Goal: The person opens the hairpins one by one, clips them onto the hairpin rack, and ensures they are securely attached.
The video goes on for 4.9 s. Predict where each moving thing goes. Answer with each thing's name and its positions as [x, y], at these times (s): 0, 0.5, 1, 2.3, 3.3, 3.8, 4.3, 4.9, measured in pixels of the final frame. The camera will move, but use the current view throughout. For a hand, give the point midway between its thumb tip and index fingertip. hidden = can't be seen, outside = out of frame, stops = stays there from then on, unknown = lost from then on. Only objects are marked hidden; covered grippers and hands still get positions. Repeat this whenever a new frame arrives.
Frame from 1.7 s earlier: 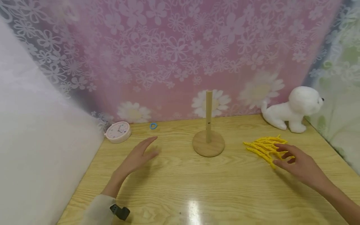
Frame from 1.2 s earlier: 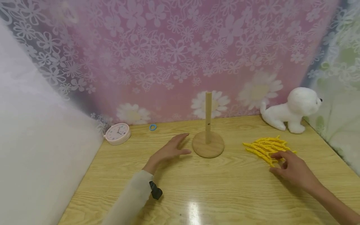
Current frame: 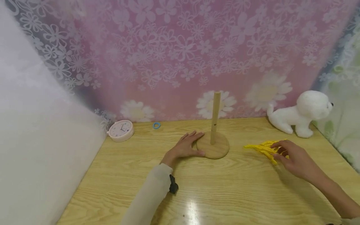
yellow hair clip: [262, 148] [250, 135] [235, 135] [216, 143] stops
right hand: [275, 151] [263, 138] [248, 137] [227, 143] [227, 142] [236, 139] [269, 141] [279, 152]

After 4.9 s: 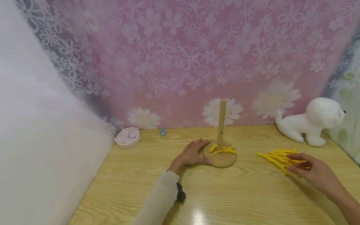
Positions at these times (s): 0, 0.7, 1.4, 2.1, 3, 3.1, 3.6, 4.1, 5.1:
yellow hair clip: [272, 161] [272, 161] [271, 160] [264, 164] [264, 153] [263, 151] [250, 143] [234, 143] [222, 145]
right hand: [289, 161] [284, 162] [283, 169] [276, 172] [278, 155] [275, 154] [262, 145] [246, 144] [236, 146]

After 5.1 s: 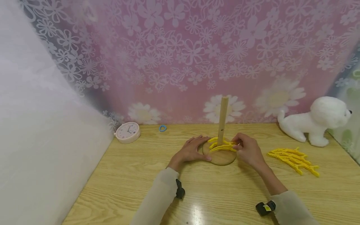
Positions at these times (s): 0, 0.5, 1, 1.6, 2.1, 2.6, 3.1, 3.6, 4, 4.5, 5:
yellow hair clip: [289, 162] [289, 162] [289, 162] [289, 162] [289, 162] [289, 162] [286, 161] [277, 161] stops
right hand: [237, 145] [236, 144] [236, 142] [252, 143] [279, 153] [295, 160] [298, 164] [288, 165] [289, 168] [288, 167] [291, 162]

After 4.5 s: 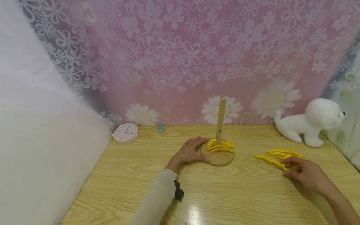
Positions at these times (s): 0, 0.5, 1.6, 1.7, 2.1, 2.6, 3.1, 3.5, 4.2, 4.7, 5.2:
yellow hair clip: [272, 162] [273, 161] [247, 139] [245, 138] [233, 138] [221, 139] stops
right hand: [284, 167] [287, 162] [259, 143] [256, 141] [245, 140] [235, 140] [234, 140] [233, 140] [244, 138] [273, 145] [292, 150]

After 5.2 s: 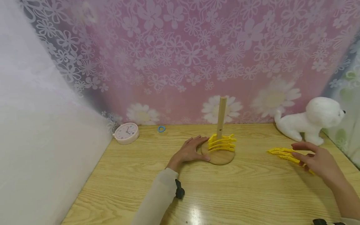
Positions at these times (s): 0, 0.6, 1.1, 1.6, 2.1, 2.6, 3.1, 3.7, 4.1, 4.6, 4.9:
yellow hair clip: [296, 161] [296, 161] [298, 161] [299, 163] [297, 159] [284, 151] [264, 142] [246, 135] [231, 133] [223, 134] [222, 135]
right hand: [293, 149] [310, 159] [312, 167] [316, 165] [310, 159] [297, 152] [279, 143] [260, 135] [246, 132] [238, 133] [237, 134]

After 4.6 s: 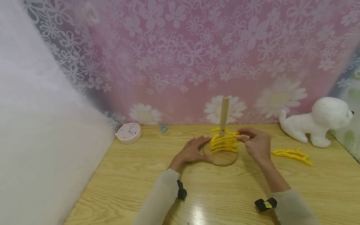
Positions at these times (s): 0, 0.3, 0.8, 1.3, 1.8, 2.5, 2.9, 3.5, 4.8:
right hand: [241, 134] [240, 135] [240, 134] [238, 133] [240, 134] [275, 143] [295, 148] [308, 154] [306, 158]

